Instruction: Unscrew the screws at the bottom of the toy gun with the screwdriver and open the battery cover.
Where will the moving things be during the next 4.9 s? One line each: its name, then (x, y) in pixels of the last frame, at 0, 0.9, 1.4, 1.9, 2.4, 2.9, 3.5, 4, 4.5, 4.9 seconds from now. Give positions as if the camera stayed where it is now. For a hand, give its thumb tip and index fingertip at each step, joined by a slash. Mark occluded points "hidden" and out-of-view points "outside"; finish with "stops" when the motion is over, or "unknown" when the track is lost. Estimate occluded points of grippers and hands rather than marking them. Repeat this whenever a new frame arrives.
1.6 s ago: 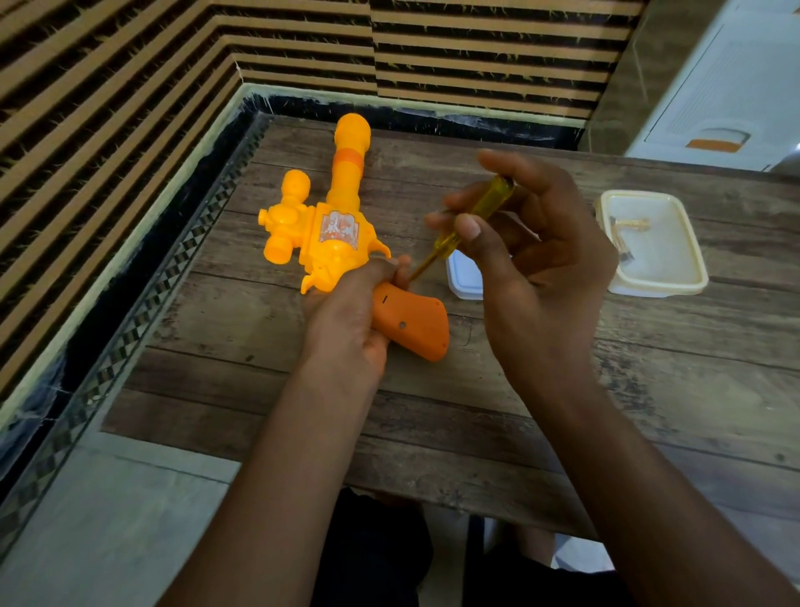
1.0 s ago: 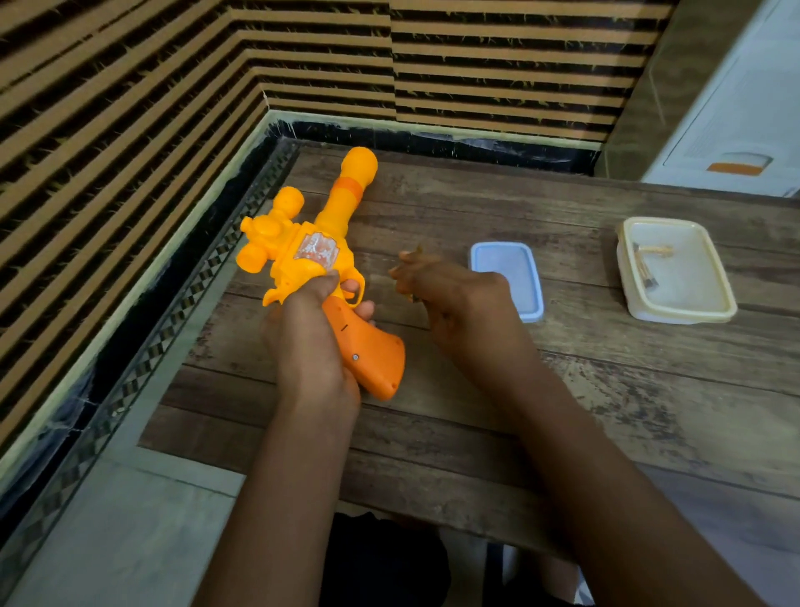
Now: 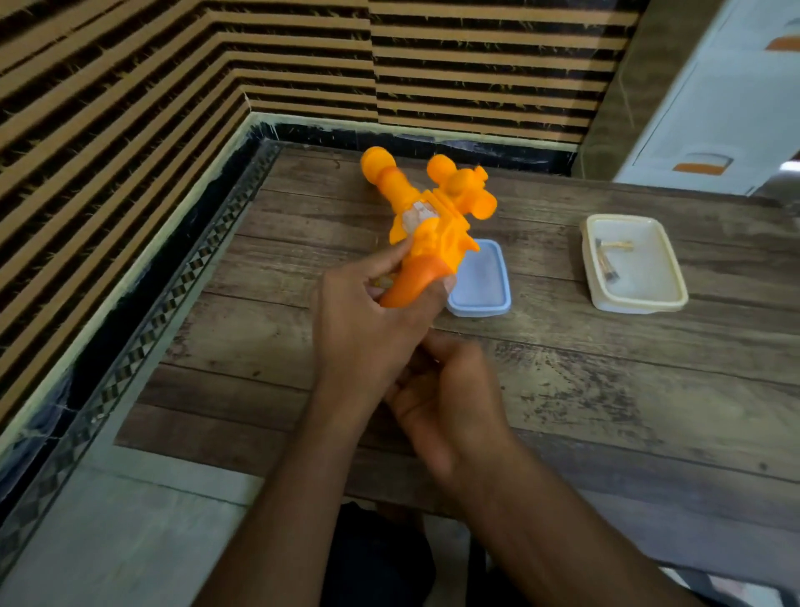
yellow screwdriver: (373, 261) (387, 279) stops
left hand: (449, 274)/(417, 230) (440, 266)/(412, 235) (447, 267)/(420, 235) (450, 266)/(427, 235) (446, 266)/(423, 238) (451, 269)/(431, 240) (453, 272)/(424, 240) (455, 272)/(430, 241) (444, 265)/(421, 235) (442, 265)/(415, 239)
right hand: (407, 331)/(375, 312) (408, 344)/(384, 310) (407, 347)/(384, 312) (406, 347)/(387, 313) (405, 344)/(386, 311) (407, 350)/(388, 311) (409, 348)/(390, 307) (414, 350)/(392, 310) (409, 343)/(391, 308) (405, 338)/(390, 308)

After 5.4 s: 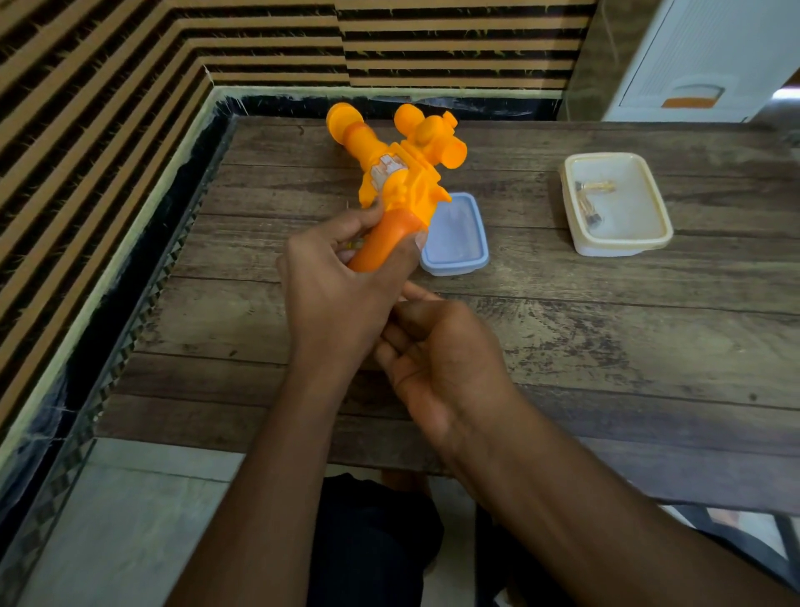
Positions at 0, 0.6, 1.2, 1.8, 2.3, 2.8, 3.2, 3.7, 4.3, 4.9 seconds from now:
orange and yellow toy gun: (399, 179) (402, 178) (325, 169) (281, 223) (283, 234) (295, 227) (300, 219) (304, 218) (302, 216) (288, 213)
orange battery cover: hidden hidden hidden (347, 309) (348, 314) (329, 296) (329, 286) (376, 277) (501, 305) (481, 344)
AA battery: hidden hidden hidden hidden hidden hidden hidden hidden (375, 285) (355, 283)
AA battery: hidden hidden hidden hidden hidden hidden hidden hidden (368, 296) (347, 293)
left hand: (420, 229)/(389, 196) (424, 225)/(396, 192) (338, 207)/(306, 194) (301, 254)/(289, 234) (303, 253)/(304, 251) (320, 253)/(320, 256) (334, 244)/(326, 270) (334, 240)/(339, 264) (328, 241)/(328, 238) (304, 233)/(304, 229)
right hand: (386, 317)/(362, 278) (397, 308)/(370, 277) (415, 286)/(390, 277) (447, 348)/(426, 367) (428, 290)/(416, 301) (368, 348)/(360, 295) (379, 323)/(376, 289) (369, 306)/(366, 308) (490, 309)/(490, 308) (445, 317)/(443, 312)

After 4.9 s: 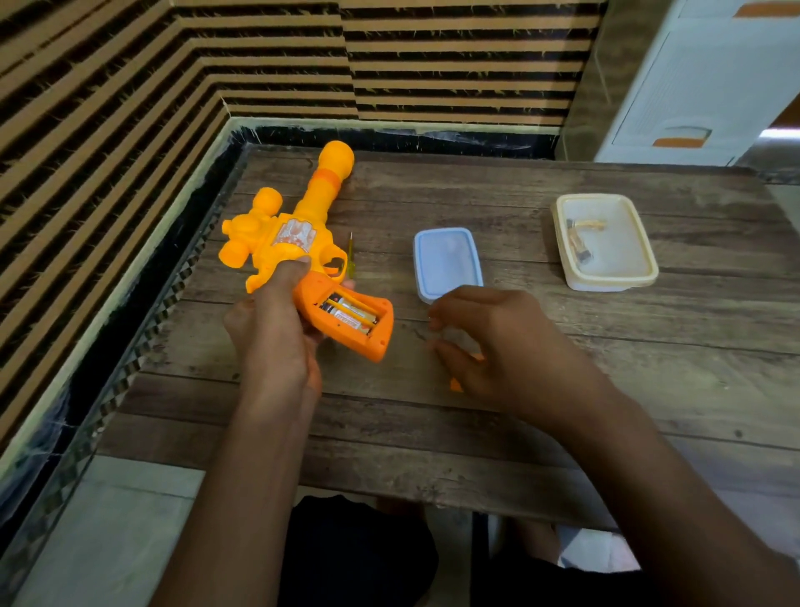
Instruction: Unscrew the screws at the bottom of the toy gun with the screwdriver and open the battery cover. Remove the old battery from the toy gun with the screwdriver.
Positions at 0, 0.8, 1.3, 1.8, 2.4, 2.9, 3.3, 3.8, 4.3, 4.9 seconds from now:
orange and yellow toy gun: (294, 243) (261, 253) (265, 254) (264, 254) (292, 265) (298, 273) (303, 264) (303, 264) (291, 263) (303, 263)
yellow screwdriver: (350, 259) (339, 278) (360, 287) (349, 295) (363, 258) (401, 247) (399, 244) (380, 248) (368, 260) (361, 256)
AA battery: (354, 309) (307, 327) (313, 326) (314, 328) (357, 333) (370, 331) (376, 319) (378, 322) (361, 318) (372, 332)
AA battery: (346, 318) (299, 337) (306, 336) (307, 339) (350, 344) (364, 342) (371, 331) (373, 335) (355, 330) (365, 342)
left hand: (308, 261)/(308, 258) (259, 270)/(273, 277) (265, 268)/(274, 281) (268, 270)/(284, 278) (315, 281)/(315, 275) (324, 290)/(335, 276) (339, 271)/(342, 270) (345, 270)/(343, 273) (328, 271)/(333, 270) (348, 276)/(338, 275)
right hand: (437, 343)/(435, 338) (367, 310)/(365, 312) (385, 290)/(371, 252) (362, 307)/(349, 263) (363, 262)/(389, 211) (403, 241)/(431, 213) (406, 243)/(428, 208) (386, 256)/(401, 212) (375, 263)/(391, 239) (356, 261)/(369, 234)

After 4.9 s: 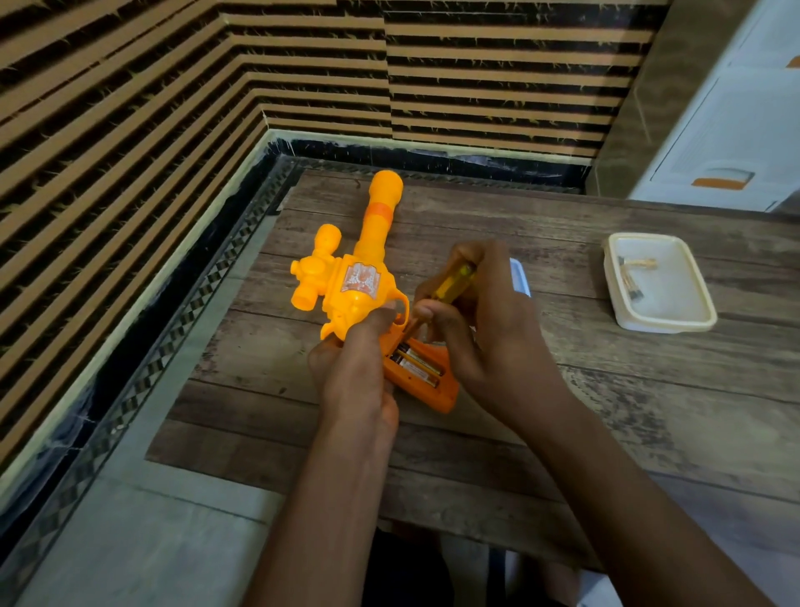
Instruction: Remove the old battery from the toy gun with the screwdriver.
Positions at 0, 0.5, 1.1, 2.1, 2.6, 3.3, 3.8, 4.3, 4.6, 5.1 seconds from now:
orange and yellow toy gun: (359, 287) (355, 288) (345, 281) (350, 292) (350, 293) (344, 289) (326, 290) (308, 293) stops
yellow screwdriver: (442, 294) (405, 272) (372, 274) (395, 266) (400, 263) (410, 304) (431, 280) (393, 314) (407, 298) (426, 301)
AA battery: (421, 360) (417, 364) (409, 368) (414, 362) (417, 361) (406, 324) (395, 290) (386, 328) (390, 321) (390, 321)
AA battery: (414, 370) (407, 375) (398, 376) (404, 375) (407, 376) (395, 368) (376, 371) (362, 373) (363, 373) (368, 369)
left hand: (405, 303)/(389, 300) (354, 295)/(364, 295) (358, 294)/(364, 290) (353, 300)/(362, 299) (355, 299)/(364, 300) (344, 298)/(368, 295) (319, 292)/(340, 296) (300, 299)/(324, 304) (305, 297)/(328, 299) (308, 297)/(331, 300)
right hand: (426, 295)/(440, 268) (390, 274)/(399, 224) (367, 285)/(363, 227) (385, 276)/(389, 218) (389, 276)/(394, 215) (390, 334)/(384, 278) (397, 298)/(408, 283) (391, 328)/(388, 309) (399, 311)/(399, 296) (416, 311)/(421, 285)

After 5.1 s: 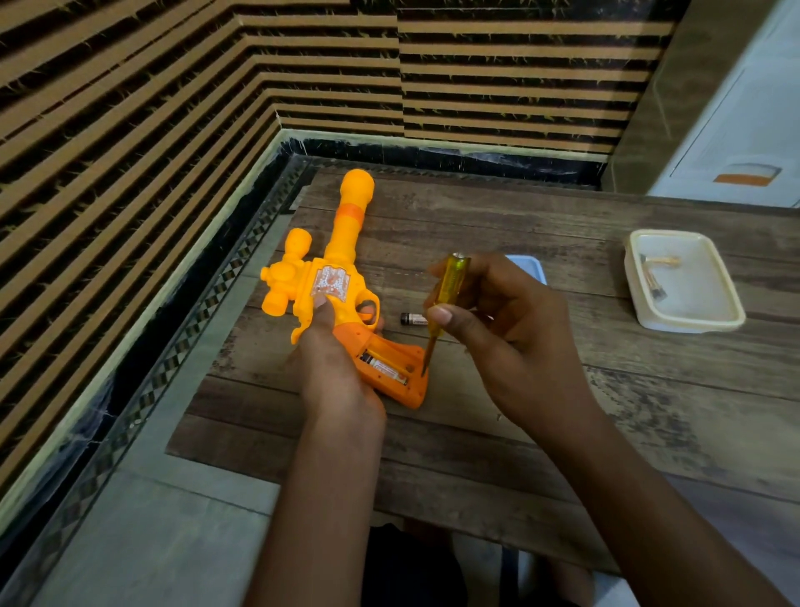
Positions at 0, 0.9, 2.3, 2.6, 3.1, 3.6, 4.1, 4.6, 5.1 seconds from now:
orange and yellow toy gun: (330, 289) (330, 289) (329, 293) (330, 292) (326, 279) (328, 262) (331, 268) (327, 258) (336, 245)
yellow screwdriver: (445, 298) (432, 315) (432, 301) (418, 340) (431, 324) (429, 326) (413, 325) (449, 291) (465, 285)
AA battery: (384, 367) (384, 368) (395, 362) (395, 359) (401, 346) (407, 335) (415, 329) (422, 322) (422, 322)
AA battery: hidden hidden hidden hidden (362, 353) (365, 348) (369, 343) (367, 340) (391, 345)
left hand: (325, 294)/(348, 298) (325, 294)/(351, 296) (321, 297)/(350, 297) (323, 300)/(354, 297) (317, 288)/(336, 291) (327, 275)/(336, 287) (325, 275)/(324, 293) (319, 270)/(334, 276) (331, 264)/(352, 268)
right hand: (435, 308)/(440, 282) (433, 325)/(425, 279) (434, 323)/(422, 267) (406, 356)/(394, 306) (432, 337)/(432, 330) (418, 333)/(424, 332) (395, 334)/(397, 305) (434, 294)/(451, 285) (450, 287)/(466, 283)

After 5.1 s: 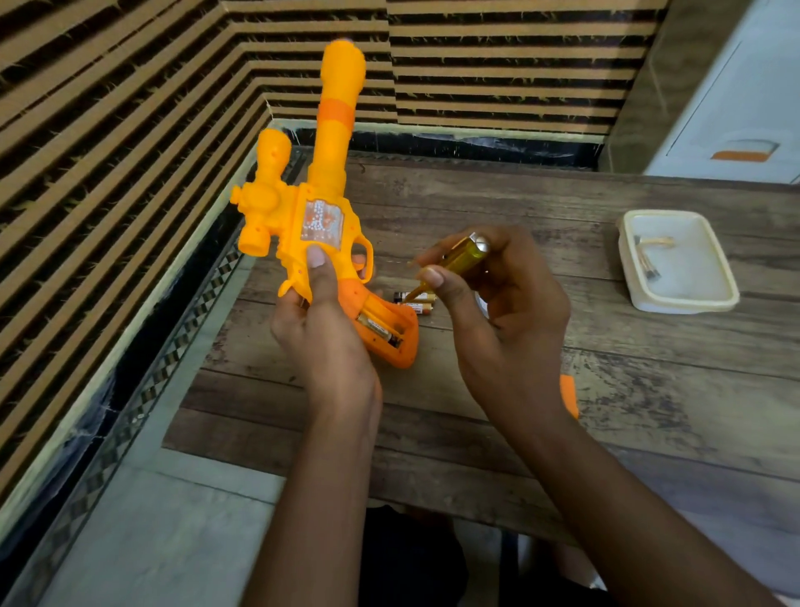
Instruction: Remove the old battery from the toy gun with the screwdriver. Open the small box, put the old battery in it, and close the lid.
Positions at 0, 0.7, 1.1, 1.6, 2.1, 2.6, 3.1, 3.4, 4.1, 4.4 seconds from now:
orange and yellow toy gun: (321, 232) (287, 261) (283, 260) (346, 212) (390, 218) (306, 252) (305, 289) (305, 298) stops
yellow screwdriver: (448, 265) (389, 241) (370, 232) (370, 238) (370, 243) stops
AA battery: (380, 330) (351, 336) (343, 331) (369, 328) (395, 326) (420, 324) (405, 332) (404, 331) hidden hidden
small box with blue lid: (509, 272) (509, 272) (509, 272) (509, 272) (509, 272) (509, 272) (509, 272) (509, 272) (509, 272) (539, 260)
left hand: (317, 251)/(339, 254) (277, 271)/(297, 272) (278, 273)/(280, 266) (375, 239)/(355, 241) (429, 253)/(388, 240) (334, 280)/(322, 269) (339, 318)/(331, 341) (333, 320)/(324, 359) (466, 267)/(457, 257) (475, 237)/(474, 237)
right hand: (435, 269)/(451, 265) (378, 251)/(368, 251) (365, 267)/(356, 257) (409, 303)/(380, 298) (405, 347)/(385, 318) (431, 343)/(414, 325) (419, 339)/(413, 330) (424, 342)/(414, 327) (473, 327)/(482, 282) (521, 284)/(517, 257)

